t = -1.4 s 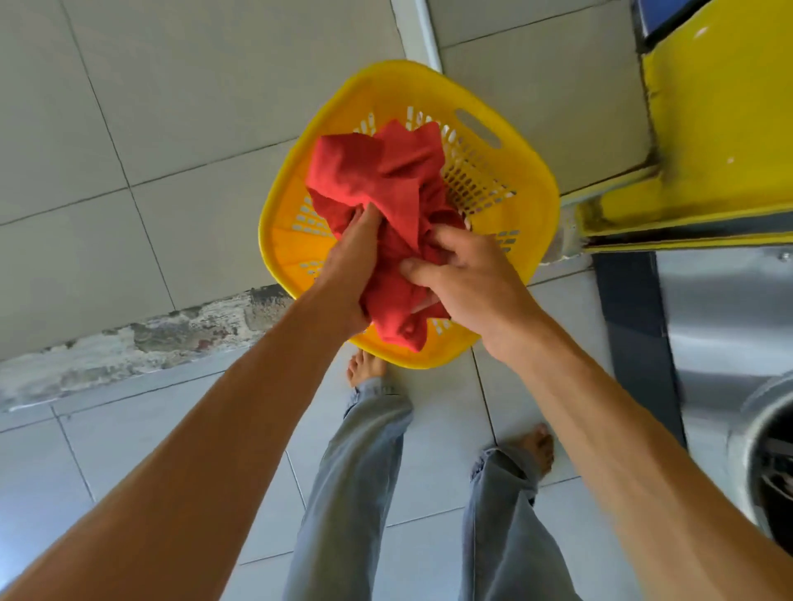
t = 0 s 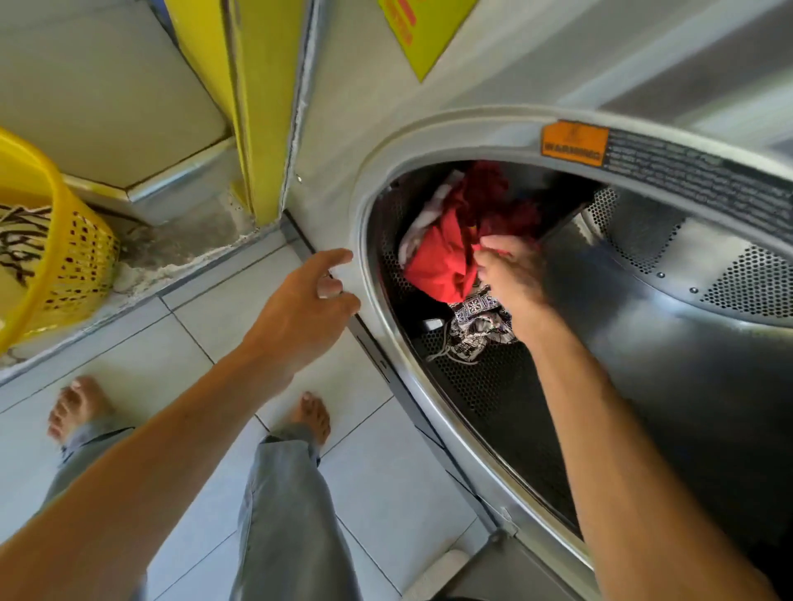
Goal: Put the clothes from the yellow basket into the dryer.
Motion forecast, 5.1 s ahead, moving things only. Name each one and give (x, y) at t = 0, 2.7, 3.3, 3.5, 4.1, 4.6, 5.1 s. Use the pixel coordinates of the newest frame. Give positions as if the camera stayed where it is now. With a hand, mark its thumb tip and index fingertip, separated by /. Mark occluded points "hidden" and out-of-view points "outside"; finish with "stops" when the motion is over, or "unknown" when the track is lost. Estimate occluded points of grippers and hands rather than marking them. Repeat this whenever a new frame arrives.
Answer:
bunch of striped and white clothes: (21, 244) (116, 346) (500, 385) (552, 358) (488, 347) stops
left hand: (354, 298)/(355, 251) outside (509, 358)/(497, 327) (541, 317)/(537, 289) (405, 343)/(416, 314) (285, 424)/(329, 375) unknown
right hand: (470, 252)/(470, 237) (86, 268)/(34, 272) (521, 329)/(511, 346) (576, 328)/(573, 322) (469, 357)/(468, 338) (384, 456)/(395, 413) unknown

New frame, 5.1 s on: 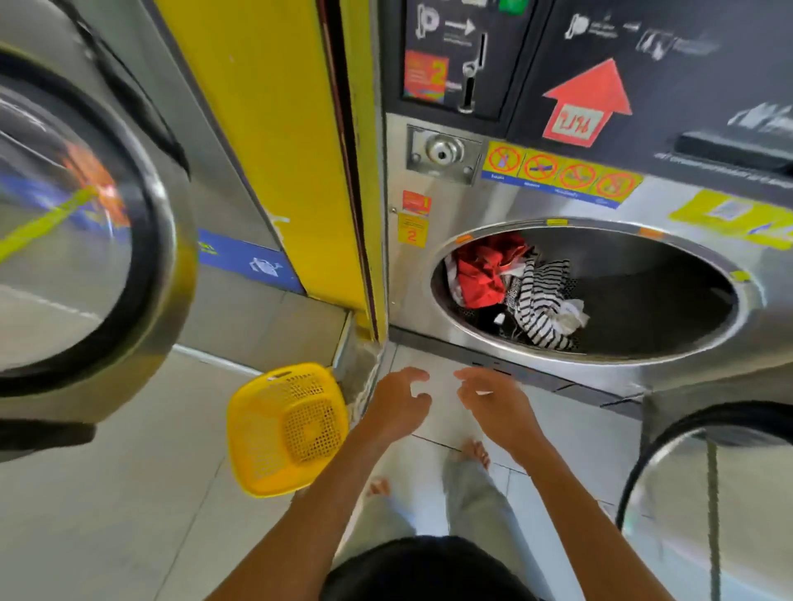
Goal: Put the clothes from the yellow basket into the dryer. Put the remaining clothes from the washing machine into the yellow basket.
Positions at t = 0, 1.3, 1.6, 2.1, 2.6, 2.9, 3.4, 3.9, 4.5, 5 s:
yellow plastic laundry basket: (291, 429) (301, 431) (320, 435) (320, 487) (216, 546) outside outside outside outside outside
left hand: (424, 399)/(429, 377) (246, 487)/(236, 455) (246, 477)/(239, 438) (228, 565)/(215, 501) outside outside outside outside outside outside
right hand: (463, 389)/(454, 377) (326, 438)/(328, 408) (346, 428)/(347, 404) (359, 443)/(337, 417) (265, 502)/(223, 474) (139, 576)/(76, 562) outside outside outside outside

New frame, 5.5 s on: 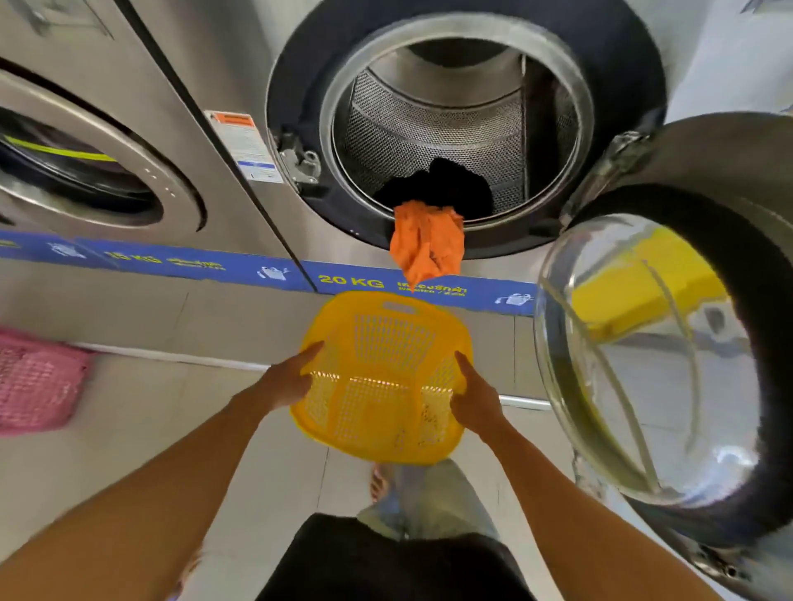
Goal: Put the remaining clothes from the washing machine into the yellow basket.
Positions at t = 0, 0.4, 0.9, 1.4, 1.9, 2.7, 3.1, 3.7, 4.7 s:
yellow plastic laundry basket: (383, 378) (406, 345) (413, 319) (403, 299) (403, 299) (403, 299) (403, 299) (403, 299) (415, 329)
orange garment: (428, 240) (428, 240) (428, 240) (418, 236) (414, 237) (397, 300) stops
black garment: (440, 188) (440, 188) (440, 188) (440, 188) (440, 188) (440, 188) (428, 202) (401, 247) (415, 336)
left hand: (307, 377)/(323, 339) (351, 359)/(359, 329) (366, 335)/(373, 309) (378, 300)/(381, 292) (398, 229)/(419, 235) (396, 282)/(394, 267) (401, 230)/(398, 209) (403, 263)/(404, 259) (364, 351)/(367, 319)
right hand: (457, 399)/(459, 350) (465, 368)/(463, 331) (466, 338)/(462, 310) (420, 250)/(435, 205) (420, 268)/(419, 249) (426, 240)/(421, 229) (439, 215)/(439, 208) (393, 263)/(409, 280) (462, 349)/(462, 321)

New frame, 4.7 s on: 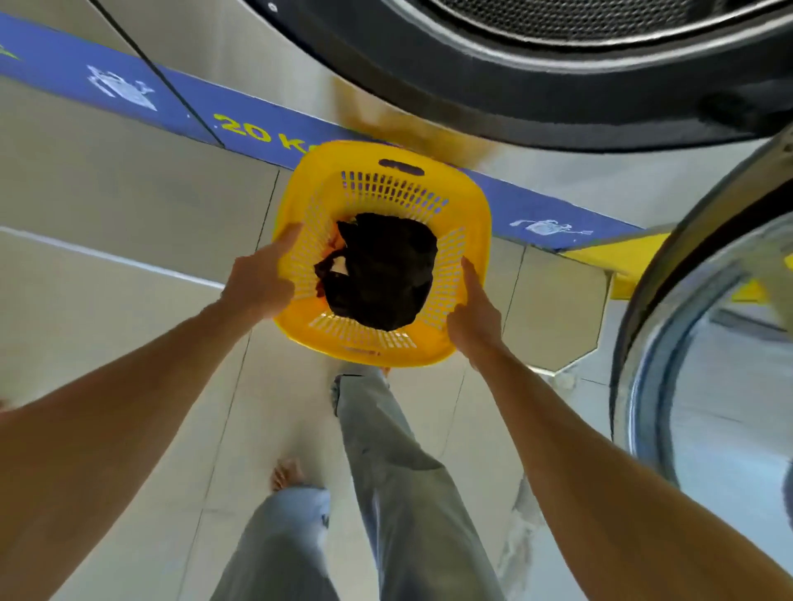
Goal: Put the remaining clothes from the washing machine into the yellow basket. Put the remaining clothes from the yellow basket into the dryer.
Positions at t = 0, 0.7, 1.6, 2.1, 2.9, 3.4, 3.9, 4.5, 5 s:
yellow plastic laundry basket: (382, 257) outside outside outside outside outside (785, 582) (661, 521) (578, 444)
orange garment: (327, 263) outside outside outside outside outside outside (652, 558) (563, 458)
black garment: (380, 270) outside outside outside outside outside outside (681, 542) (590, 447)
left hand: (279, 286)/(293, 222) outside outside outside outside outside outside/(743, 575) outside/(615, 541) (546, 516)/(533, 467)
right hand: (460, 311)/(469, 258) outside outside outside outside outside outside (782, 560)/(751, 503) (657, 475)/(638, 433)

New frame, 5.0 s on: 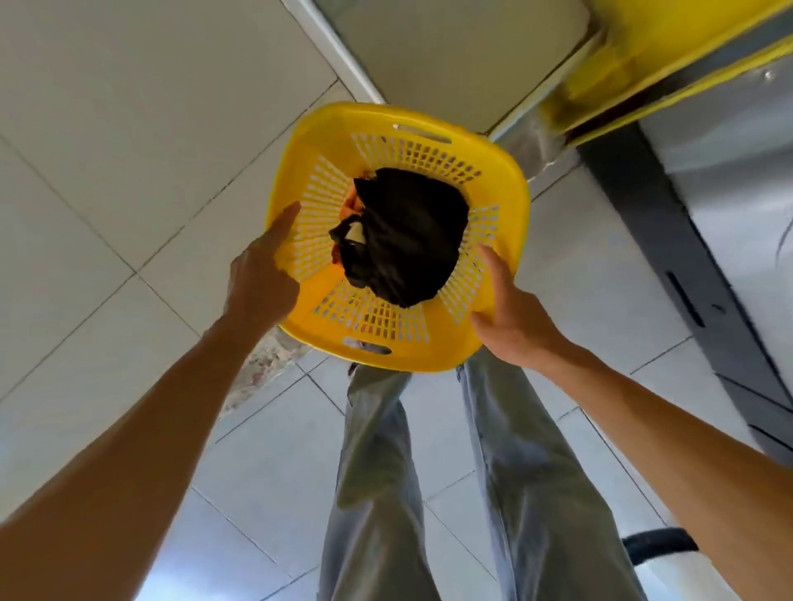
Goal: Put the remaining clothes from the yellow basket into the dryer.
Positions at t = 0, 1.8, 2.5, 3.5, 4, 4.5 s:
orange garment: (347, 217) (422, 230) (422, 230) (381, 231) (382, 262) (532, 319)
black garment: (404, 237) (672, 315) outside stops
left hand: (276, 278)/(292, 202) outside outside (349, 263)/(346, 247) (349, 209)/(338, 229) (601, 254)/(599, 264)
right hand: (474, 311)/(481, 245) outside outside (394, 253)/(402, 204) (390, 278)/(389, 266) (639, 335)/(641, 224)

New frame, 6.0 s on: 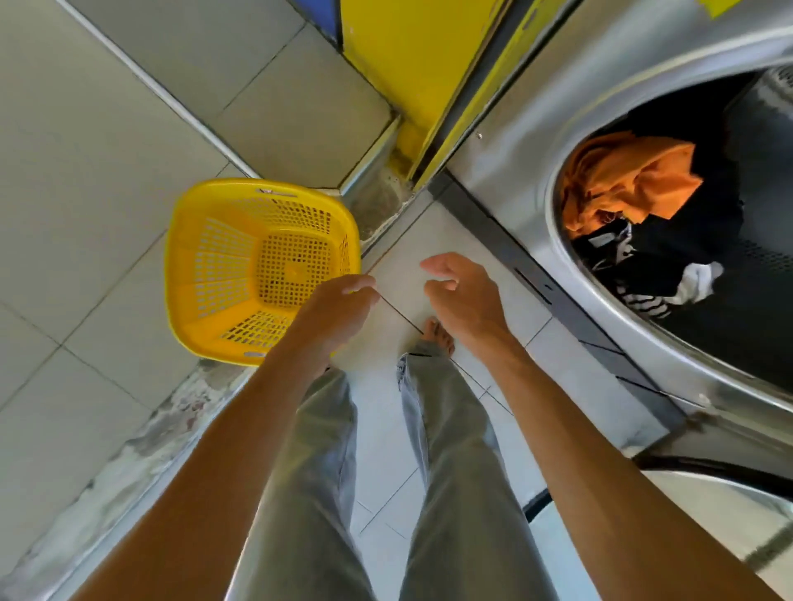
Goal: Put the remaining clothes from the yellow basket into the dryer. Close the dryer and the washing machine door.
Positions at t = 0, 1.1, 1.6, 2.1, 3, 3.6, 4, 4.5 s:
dryer door with round window: (688, 545) (688, 545) (674, 517) (653, 408) (698, 296) (678, 271) (674, 279) (686, 260)
left hand: (374, 290)/(380, 278) outside outside outside outside outside outside outside
right hand: (436, 286)/(422, 264) outside outside outside outside outside outside outside

